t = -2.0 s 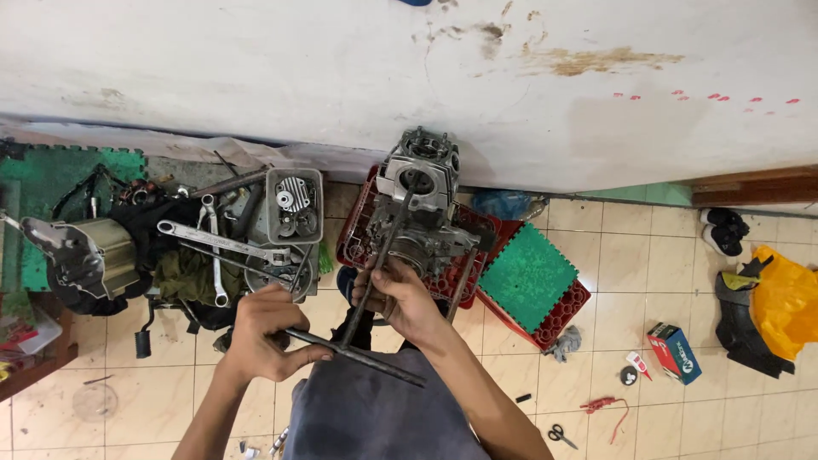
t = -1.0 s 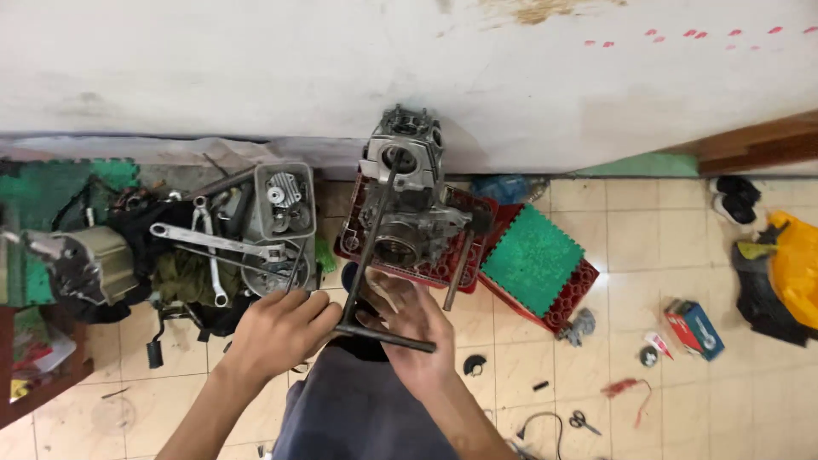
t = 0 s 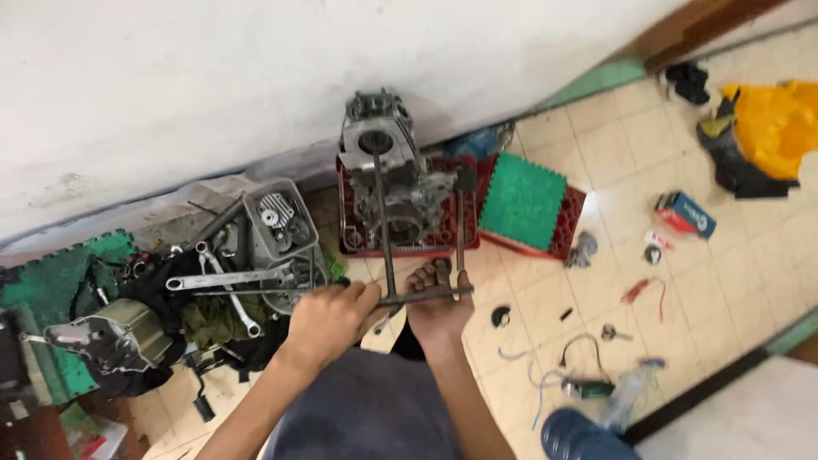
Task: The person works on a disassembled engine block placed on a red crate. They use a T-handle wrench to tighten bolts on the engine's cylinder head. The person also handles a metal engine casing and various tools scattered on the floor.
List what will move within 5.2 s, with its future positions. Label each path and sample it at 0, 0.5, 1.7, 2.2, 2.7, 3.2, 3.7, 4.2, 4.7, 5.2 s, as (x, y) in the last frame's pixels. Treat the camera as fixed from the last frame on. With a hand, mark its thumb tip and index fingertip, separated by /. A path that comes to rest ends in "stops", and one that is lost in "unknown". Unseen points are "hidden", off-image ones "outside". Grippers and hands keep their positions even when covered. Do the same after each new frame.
black T-handle wrench: (386, 240) (389, 231) (388, 231) (383, 239) (380, 242) (353, 244) (356, 286) (351, 311) (323, 314) (315, 305)
metal engine block: (389, 172) (389, 172) (396, 168) (394, 176) (393, 176) (405, 156) (393, 175) (389, 168) (390, 173) (386, 175)
left hand: (390, 302)/(366, 298) (389, 311)/(362, 305) (395, 308)/(361, 300) (394, 306)/(347, 309) (400, 303)/(345, 313) (322, 289)/(320, 305) (336, 364)/(303, 373) (336, 395)/(300, 397) (313, 379)/(280, 393) (298, 359)/(279, 372)
right hand: (471, 267)/(449, 265) (498, 240)/(474, 254) (425, 208)/(406, 209) (427, 215)/(408, 209) (427, 218)/(403, 208) (436, 209)/(404, 196) (424, 223)/(400, 220) (417, 208)/(403, 213) (410, 215)/(407, 228) (413, 226)/(410, 233)

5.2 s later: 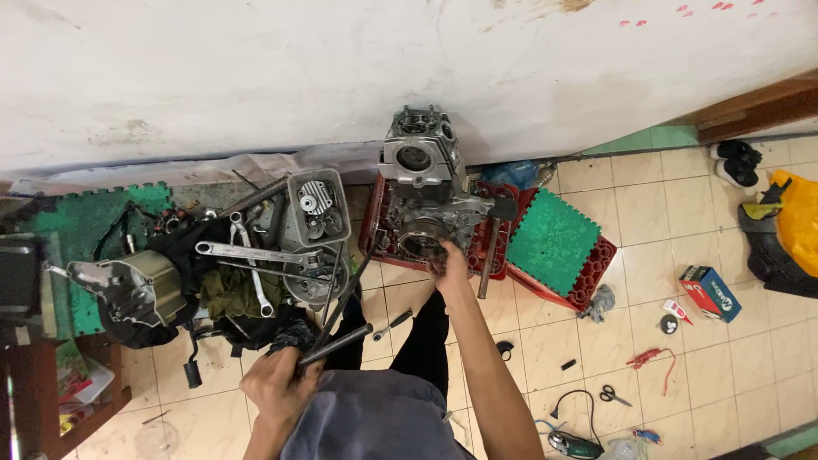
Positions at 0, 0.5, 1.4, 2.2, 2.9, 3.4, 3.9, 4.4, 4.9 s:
black T-handle wrench: (343, 302) (317, 298) (340, 195) (327, 223) (334, 215) (338, 264) (341, 260) (359, 258) (406, 258)
wooden-handled mallet: (495, 235) (502, 224) (422, 324) (392, 227) (396, 235) (393, 215) stops
left hand: (318, 354)/(296, 364) (290, 342)/(283, 340) (356, 206)/(367, 205) (341, 254)/(346, 264) (348, 249)/(350, 260) (334, 313)/(337, 312) (339, 310)/(338, 306) (356, 319)/(354, 319) (377, 338)/(372, 333)
right hand: (441, 239)/(436, 245) (485, 252)/(497, 247) (428, 370)/(437, 362) (390, 268)/(396, 275) (413, 275)/(421, 273) (499, 143)/(501, 146) (469, 120)/(472, 105) (440, 202)/(435, 194) (408, 227)/(397, 218)

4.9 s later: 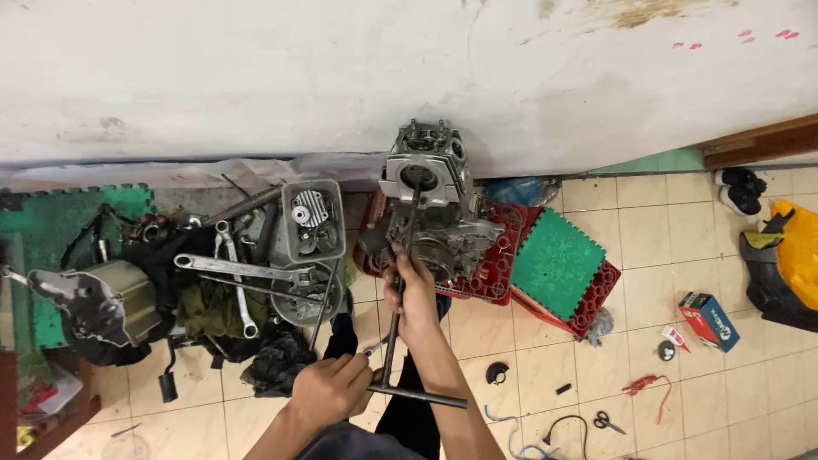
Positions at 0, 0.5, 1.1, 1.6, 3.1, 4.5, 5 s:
black T-handle wrench: (401, 291) (393, 303) (396, 303) (394, 302) (395, 294) (154, 344) (373, 328)
left hand: (364, 384)/(359, 380) (378, 402)/(340, 385) (381, 409)/(345, 387) (379, 404)/(341, 383) (383, 397)/(343, 382) (225, 423)/(241, 453) (330, 452)/(337, 444)
right hand: (404, 256)/(393, 244) (402, 257)/(388, 245) (404, 257)/(390, 245) (403, 255)/(388, 243) (448, 254)/(429, 241) (458, 264)/(433, 248) (377, 329)/(361, 305)

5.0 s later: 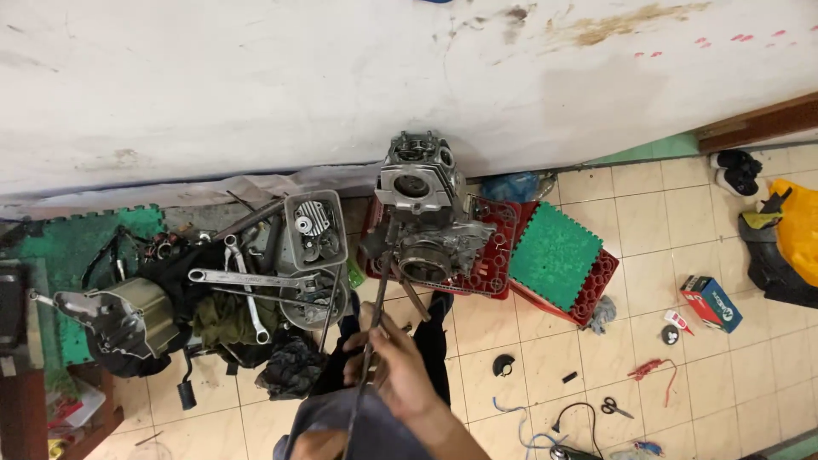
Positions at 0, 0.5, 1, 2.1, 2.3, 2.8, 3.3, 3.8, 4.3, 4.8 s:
black T-handle wrench: (374, 326) (382, 296) (377, 304) (389, 296) (389, 306) (373, 297) (385, 290) stops
left hand: (341, 443)/(348, 435) (383, 385)/(365, 357) (385, 399)/(349, 367) (274, 355)/(270, 347) (341, 376)/(329, 350) (384, 393)/(391, 374) (369, 196)/(370, 203) (393, 178)/(404, 176) (401, 175)/(409, 173) (416, 192)/(415, 184)
right hand: (377, 327)/(361, 305) (391, 271)/(379, 259) (393, 266)/(378, 252) (398, 258)/(394, 259) (397, 261)/(393, 261) (380, 288)/(371, 267) (383, 281)/(383, 276) (403, 304)/(387, 275) (400, 303)/(390, 267) (391, 301)/(384, 283)

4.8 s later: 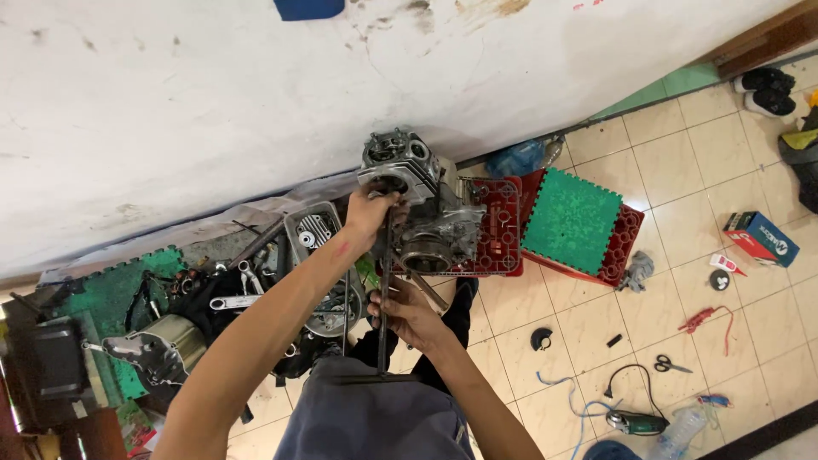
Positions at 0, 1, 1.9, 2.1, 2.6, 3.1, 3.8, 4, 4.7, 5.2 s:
right hand: (383, 300)/(377, 284) (386, 324)/(375, 283) (386, 324)/(374, 291) (385, 320)/(377, 290) (390, 322)/(375, 306) (378, 324)/(376, 306) (389, 326)/(380, 308) (384, 325)/(378, 313) (390, 326)/(373, 309) (386, 332)/(377, 309)

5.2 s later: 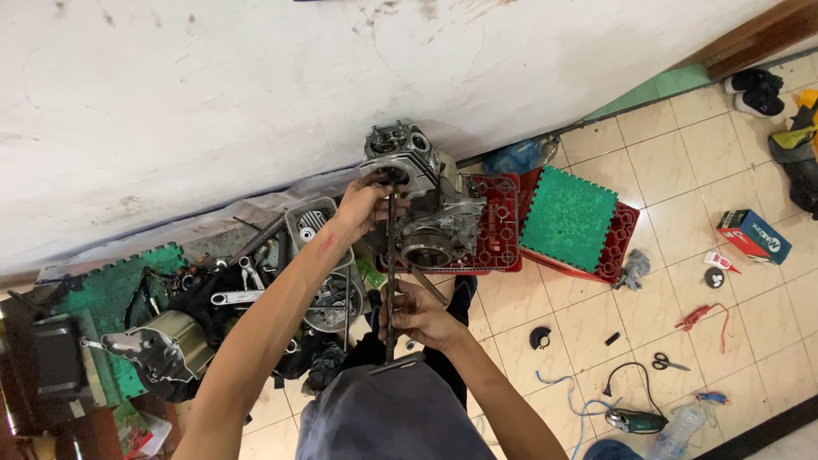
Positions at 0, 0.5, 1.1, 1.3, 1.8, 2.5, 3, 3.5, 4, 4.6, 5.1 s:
large silver adjustable wrench: (247, 296) (247, 296) (247, 296) (247, 296) (247, 296) (247, 296) (247, 296) (247, 296) (247, 296) (264, 302) (252, 309)
left hand: (389, 188)/(393, 176) (399, 195)/(395, 177) (389, 189)/(399, 180) (392, 188)/(398, 182) (398, 194)/(401, 191) (405, 192)/(397, 194) (394, 184)/(402, 189) (405, 192)/(397, 190) (371, 199)/(379, 199) (288, 299)/(290, 287) (262, 311)/(266, 301)
right hand: (392, 320)/(383, 299) (395, 318)/(386, 296) (397, 323)/(384, 285) (395, 319)/(388, 278) (397, 322)/(383, 301) (396, 324)/(386, 301) (394, 328)/(382, 301) (392, 320)/(385, 306) (399, 327)/(383, 300) (409, 326)/(395, 300) (401, 326)/(386, 299)

